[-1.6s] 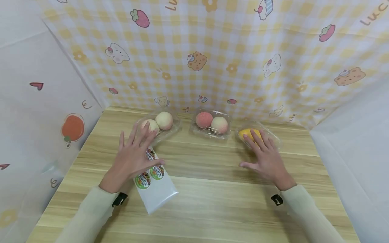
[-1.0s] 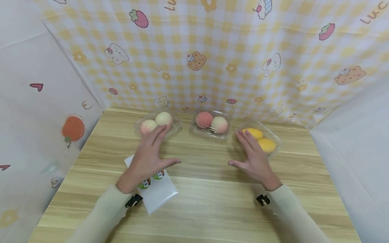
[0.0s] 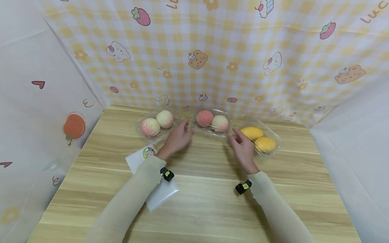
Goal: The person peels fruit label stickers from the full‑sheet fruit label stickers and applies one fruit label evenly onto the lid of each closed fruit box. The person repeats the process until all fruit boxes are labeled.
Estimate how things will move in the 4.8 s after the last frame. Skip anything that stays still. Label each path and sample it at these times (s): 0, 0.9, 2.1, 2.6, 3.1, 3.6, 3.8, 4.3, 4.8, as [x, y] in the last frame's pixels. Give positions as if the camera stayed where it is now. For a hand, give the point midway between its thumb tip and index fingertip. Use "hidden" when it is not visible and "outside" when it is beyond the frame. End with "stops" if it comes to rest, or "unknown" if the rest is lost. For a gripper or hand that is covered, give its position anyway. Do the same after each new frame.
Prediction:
clear box with a pink peach and a pale peach: [212, 122] [212, 123] [209, 127] [208, 128] [208, 128] [208, 130] [208, 131] [208, 133] [208, 135]
left hand: [189, 123] [190, 121] [188, 130] [187, 133] [187, 133] [187, 135] [187, 136] [187, 138] [187, 142]
right hand: [230, 132] [230, 131] [228, 134] [228, 136] [228, 137] [227, 138] [228, 139] [227, 141] [228, 142]

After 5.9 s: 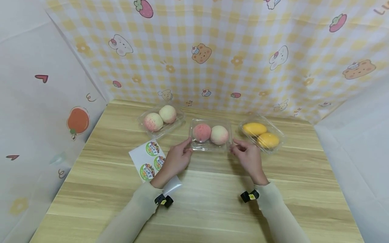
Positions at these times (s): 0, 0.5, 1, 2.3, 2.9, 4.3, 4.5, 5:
white sheet of fruit labels: [154, 171] [154, 171] [154, 171] [156, 171] [155, 171] [167, 174] [170, 172] [182, 168]
round fruit label sticker: [153, 148] [153, 148] [153, 148] [153, 149] [153, 149] [167, 151] [171, 150] [184, 146]
left hand: [189, 142] [189, 144] [187, 145] [144, 152] [143, 155] [158, 157] [162, 156] [174, 152]

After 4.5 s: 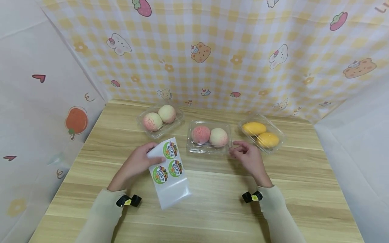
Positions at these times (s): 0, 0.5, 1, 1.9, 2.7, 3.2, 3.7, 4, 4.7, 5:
white sheet of fruit labels: [169, 172] [181, 169] [191, 164] [202, 154] [200, 154] [201, 155] [202, 155] [201, 155] stops
round fruit label sticker: [170, 150] [183, 146] [195, 143] [210, 142] [211, 145] [211, 146] stops
left hand: [161, 156] [174, 152] [185, 149] [202, 147] [205, 145] stops
right hand: [230, 147] [231, 147] [230, 148] [214, 138] [209, 138] [210, 137] [211, 138] [212, 139] [213, 141] [215, 141]

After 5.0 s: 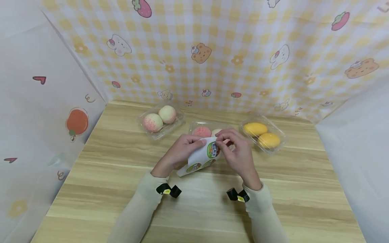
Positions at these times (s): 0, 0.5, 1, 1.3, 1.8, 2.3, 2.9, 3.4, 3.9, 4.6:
white sheet of fruit labels: [199, 157] [198, 157] [195, 155] [193, 155] [194, 156] [192, 153] [183, 151] [170, 150] [158, 150] [148, 153]
round fruit label sticker: [213, 150] [213, 149] [212, 147] [211, 143] [212, 142] stops
left hand: [205, 144] [203, 147] [201, 146] [198, 143] [194, 141] [185, 142] [174, 145] [156, 142] [138, 139] [122, 147]

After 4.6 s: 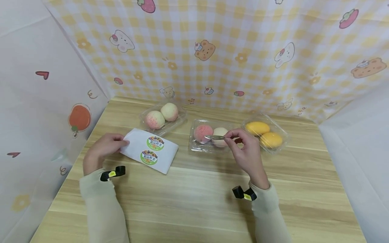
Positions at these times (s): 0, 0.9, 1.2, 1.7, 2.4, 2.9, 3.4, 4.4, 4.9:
left hand: [124, 144] [116, 151] [114, 150] [123, 137] [185, 134] [210, 142] [210, 143] [206, 139] [205, 138]

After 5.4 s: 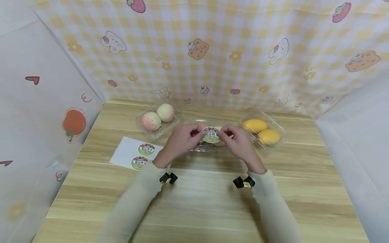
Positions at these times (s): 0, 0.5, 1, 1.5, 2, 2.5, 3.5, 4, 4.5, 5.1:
left hand: [202, 136] [199, 133] [200, 134] [200, 134] [200, 135] [199, 136] [203, 134] [193, 136] [188, 139] [188, 144]
right hand: [217, 134] [216, 131] [215, 132] [215, 133] [213, 135] [213, 133] [212, 134] [221, 135] [226, 138] [228, 147]

